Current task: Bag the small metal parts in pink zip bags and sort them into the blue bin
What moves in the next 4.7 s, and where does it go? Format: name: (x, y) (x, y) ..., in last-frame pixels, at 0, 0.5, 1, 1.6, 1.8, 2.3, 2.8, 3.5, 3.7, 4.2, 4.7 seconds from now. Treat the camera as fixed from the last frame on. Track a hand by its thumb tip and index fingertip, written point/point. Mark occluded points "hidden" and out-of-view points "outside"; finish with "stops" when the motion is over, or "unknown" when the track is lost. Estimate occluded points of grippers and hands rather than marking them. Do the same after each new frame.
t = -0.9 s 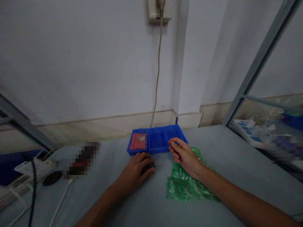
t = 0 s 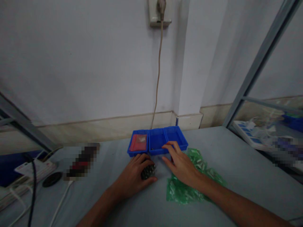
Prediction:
small dark metal part: (160, 147) (153, 148) stops
small dark metal part: hidden hidden hidden hidden hidden hidden hidden (155, 169) (156, 166) (159, 159) (160, 159)
left hand: (157, 180)/(155, 167) (154, 173)/(154, 168) stops
right hand: (164, 157)/(162, 148) (160, 173)/(153, 170) (159, 177)/(153, 174) (159, 177)/(151, 170) (159, 177)/(151, 171) (159, 177)/(153, 171) (159, 179)/(154, 174) (159, 178)/(154, 174) (161, 169)/(155, 168) (163, 162)/(158, 161) (163, 161)/(158, 159)

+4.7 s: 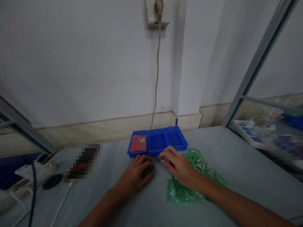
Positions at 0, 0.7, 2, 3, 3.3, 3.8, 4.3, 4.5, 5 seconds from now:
small dark metal part: (160, 160) (161, 156) (167, 151) (168, 149) (168, 149) (167, 145) (166, 148) (166, 148) (169, 147)
right hand: (163, 161)/(158, 160) (163, 157)/(159, 157) (166, 146)/(164, 151) (167, 145)/(166, 149) (168, 145)/(166, 149) (167, 146)/(167, 145) (165, 149)/(166, 147) (165, 149)/(166, 147) (168, 145)/(166, 147)

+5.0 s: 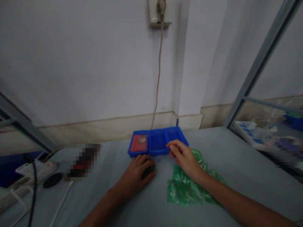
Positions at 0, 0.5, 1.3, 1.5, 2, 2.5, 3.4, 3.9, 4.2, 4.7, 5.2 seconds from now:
right hand: (169, 145)/(166, 147) (169, 146)/(166, 148) (168, 146)/(165, 149) (168, 146)/(166, 149) (169, 145)/(166, 149) (165, 152)/(164, 148) (168, 146)/(165, 149) (168, 146)/(165, 149) (168, 146)/(165, 149) (168, 146)/(165, 149) (166, 150)/(166, 147)

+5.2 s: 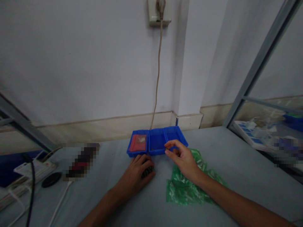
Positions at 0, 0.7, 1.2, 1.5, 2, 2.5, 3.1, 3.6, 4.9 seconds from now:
right hand: (165, 150)/(165, 147) (169, 144)/(166, 147) (171, 143)/(168, 146) (171, 143)/(168, 146) (171, 143)/(168, 145) (171, 143)/(168, 145) (169, 145)/(167, 145) (166, 149)/(167, 145) (166, 150)/(166, 145)

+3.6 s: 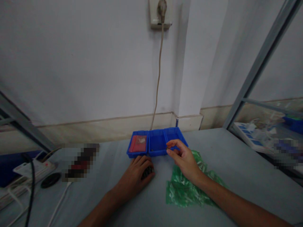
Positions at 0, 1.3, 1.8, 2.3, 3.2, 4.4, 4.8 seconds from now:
small dark metal part: (167, 148) (167, 148) (167, 148) (167, 151) (165, 152) (166, 150) (164, 154)
right hand: (167, 150)/(167, 146) (166, 150)/(167, 146) (167, 149)/(167, 146) (168, 150)/(164, 149) (165, 153)/(166, 152) (167, 149)/(168, 151) (163, 157)/(166, 153)

